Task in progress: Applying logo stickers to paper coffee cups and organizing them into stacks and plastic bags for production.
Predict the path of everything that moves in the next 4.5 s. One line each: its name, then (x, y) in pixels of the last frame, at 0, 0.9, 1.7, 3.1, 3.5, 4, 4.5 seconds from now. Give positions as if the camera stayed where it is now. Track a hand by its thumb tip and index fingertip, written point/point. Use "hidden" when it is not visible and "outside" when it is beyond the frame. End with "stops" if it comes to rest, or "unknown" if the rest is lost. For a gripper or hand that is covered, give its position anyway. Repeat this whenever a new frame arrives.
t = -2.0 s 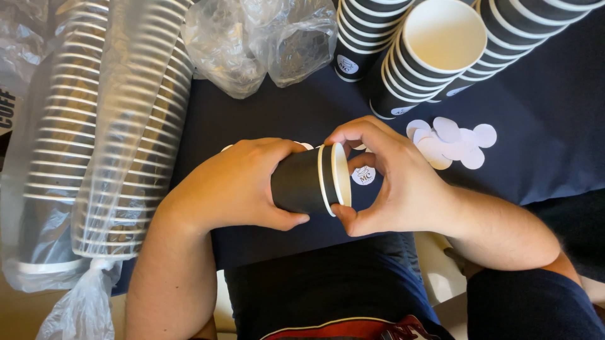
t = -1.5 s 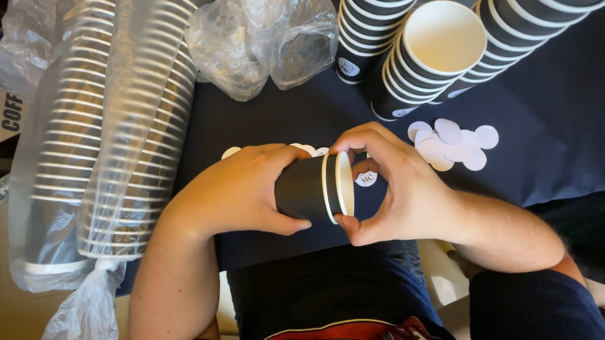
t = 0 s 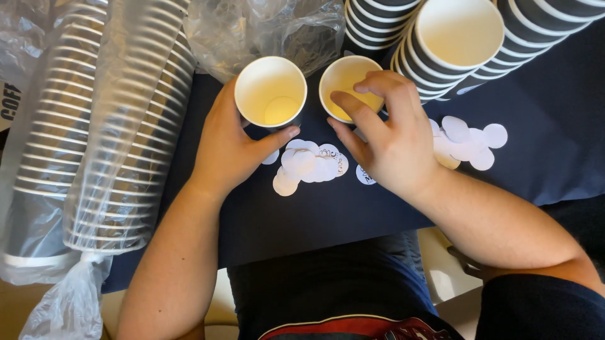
black paper cup: (271, 95) (287, 100) stops
round MC logo sticker: (328, 152) (328, 158) (333, 153) (336, 181) (342, 173) (347, 151) (344, 155)
left hand: (296, 129)/(257, 70) (280, 117)/(241, 63) (315, 140)/(313, 143) (328, 171)/(325, 168) (333, 177)/(331, 171) (328, 160)/(333, 161) (327, 165)/(330, 168)
right hand: (332, 113)/(340, 94) (335, 159)/(341, 150) (335, 162)/(333, 144) (334, 186)/(338, 175) (349, 181)/(350, 168) (351, 152)/(345, 125) (347, 155)/(340, 124)

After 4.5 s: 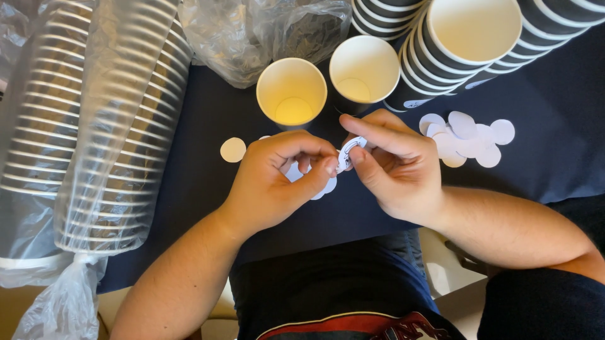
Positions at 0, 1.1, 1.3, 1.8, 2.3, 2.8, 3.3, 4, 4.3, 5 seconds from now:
round MC logo sticker: (351, 153) (349, 158) (349, 159) (350, 159) (349, 159) (350, 156) (353, 181) (354, 182) (354, 183) (345, 187)
left hand: (334, 163)/(337, 167) (329, 166)/(330, 168) (329, 170)/(328, 169) (326, 167)/(328, 169) (325, 168)/(327, 169) (328, 167)/(331, 166) (327, 178)/(336, 177) (330, 179)/(340, 175) (331, 179)/(340, 175) (331, 171)/(329, 172)
right hand: (354, 153)/(348, 120) (347, 159)/(352, 130) (346, 160)/(351, 132) (347, 160)/(353, 133) (346, 162)/(352, 132) (348, 159)/(343, 135) (359, 193)/(362, 184) (355, 194)/(363, 185) (356, 195)/(363, 186) (357, 187)/(343, 172)

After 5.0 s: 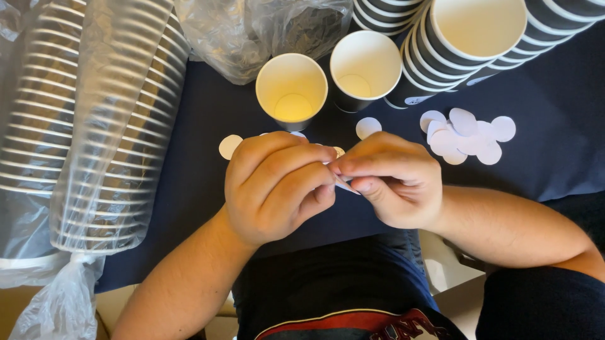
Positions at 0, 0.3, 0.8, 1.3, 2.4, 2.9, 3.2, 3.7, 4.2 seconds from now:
black paper cup: (292, 91) (292, 91) (292, 91) (292, 91) (259, 144) (297, 130) (302, 126) (301, 125) (299, 130)
round MC logo sticker: (345, 184) (340, 192) (300, 129) (362, 129) (379, 191) (324, 166) (321, 161) (318, 155) (312, 156)
left hand: (331, 168)/(329, 169) (337, 165)/(334, 174) (282, 128)/(275, 128) (305, 135)/(295, 128) (229, 176)/(288, 98) (260, 131)/(326, 119) (270, 119)/(318, 97) (297, 144)/(322, 98) (304, 155)/(314, 100)
right hand: (357, 185)/(343, 169) (349, 184)/(347, 176) (332, 145)/(323, 130) (381, 124)/(383, 124) (393, 183)/(394, 177) (344, 170)/(367, 148) (337, 167)/(365, 154) (332, 161)/(363, 154) (361, 210)/(362, 193)

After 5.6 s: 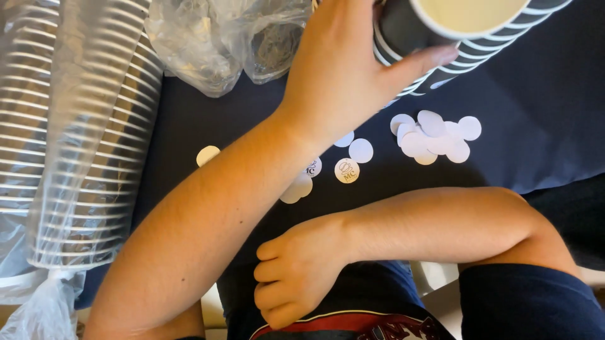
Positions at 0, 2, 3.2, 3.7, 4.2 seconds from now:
black paper cup: (449, 19) (430, 18) stops
round MC logo sticker: (311, 166) (319, 154) (299, 148) (305, 159) (301, 161)
left hand: (447, 60)/outside outside (299, 152)/(282, 141) (285, 156)/(290, 163) (282, 157)/(284, 163)
right hand: (260, 312)/(276, 304) (322, 152)/(313, 144) (307, 134)/(301, 135) (314, 113)/(309, 137) (300, 166)/(302, 153)

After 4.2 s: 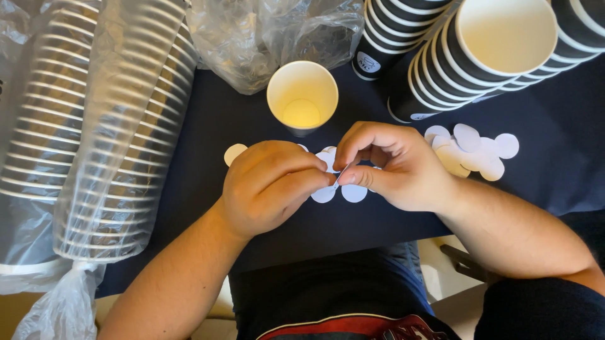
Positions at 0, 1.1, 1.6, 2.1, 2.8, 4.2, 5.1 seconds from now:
round MC logo sticker: (341, 175) (335, 187) (333, 189) (350, 170) (347, 171) (347, 167) (339, 156)
right hand: (338, 179)/(341, 166) (336, 197)/(332, 191) (335, 207)/(336, 204) (359, 170)/(357, 157) (345, 171)/(345, 145) (350, 170)/(342, 139) (339, 164)/(345, 143)

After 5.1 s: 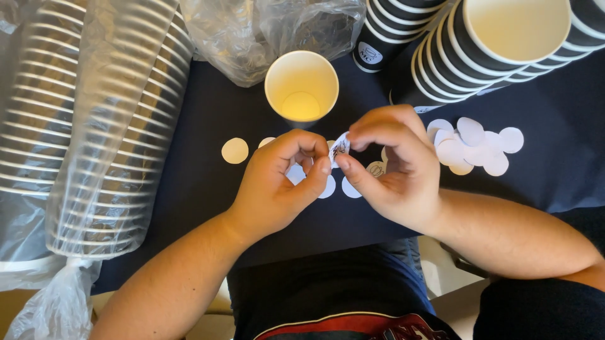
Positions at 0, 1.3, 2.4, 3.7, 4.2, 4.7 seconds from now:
black paper cup: (302, 90) (302, 90) (283, 115) (304, 102) (302, 104) (306, 123)
round MC logo sticker: (339, 149) (381, 140) (367, 122) (341, 129) (332, 131) (321, 158)
left hand: (329, 163)/(324, 166) (297, 155)/(283, 151) (290, 152)/(295, 80) (291, 128)/(298, 81) (298, 136)/(293, 78) (321, 163)/(313, 100)
right hand: (340, 157)/(346, 136) (435, 115)/(384, 122) (383, 131)/(382, 104) (353, 143)/(356, 121) (347, 142)/(362, 126) (342, 151)/(359, 146)

